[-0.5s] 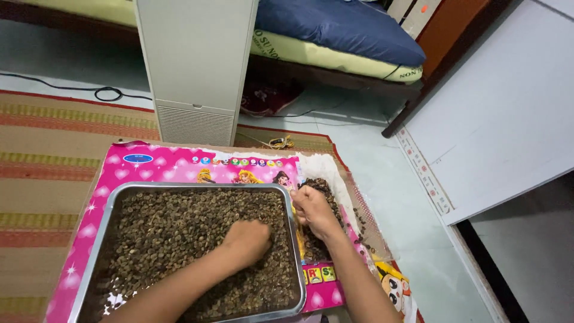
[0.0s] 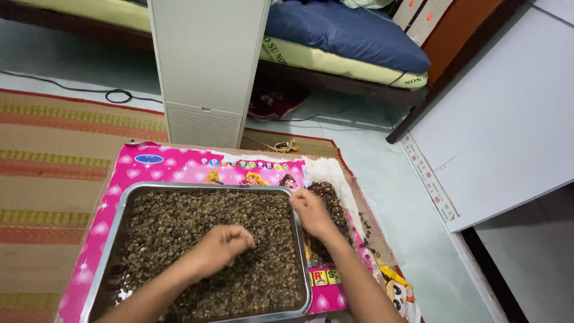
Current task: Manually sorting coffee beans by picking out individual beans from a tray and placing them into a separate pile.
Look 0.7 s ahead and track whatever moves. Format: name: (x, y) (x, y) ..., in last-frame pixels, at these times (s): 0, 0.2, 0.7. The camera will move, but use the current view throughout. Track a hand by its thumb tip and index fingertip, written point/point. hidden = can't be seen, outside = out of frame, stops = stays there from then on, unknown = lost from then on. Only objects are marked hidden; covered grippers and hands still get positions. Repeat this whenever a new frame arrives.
dark coffee bean: (252, 244) (244, 229) hidden
left hand: (250, 242)/(253, 249) (239, 219)/(249, 213) (247, 250)/(251, 243)
right hand: (293, 198)/(290, 202) (297, 197)/(289, 199) (318, 215)/(309, 207)

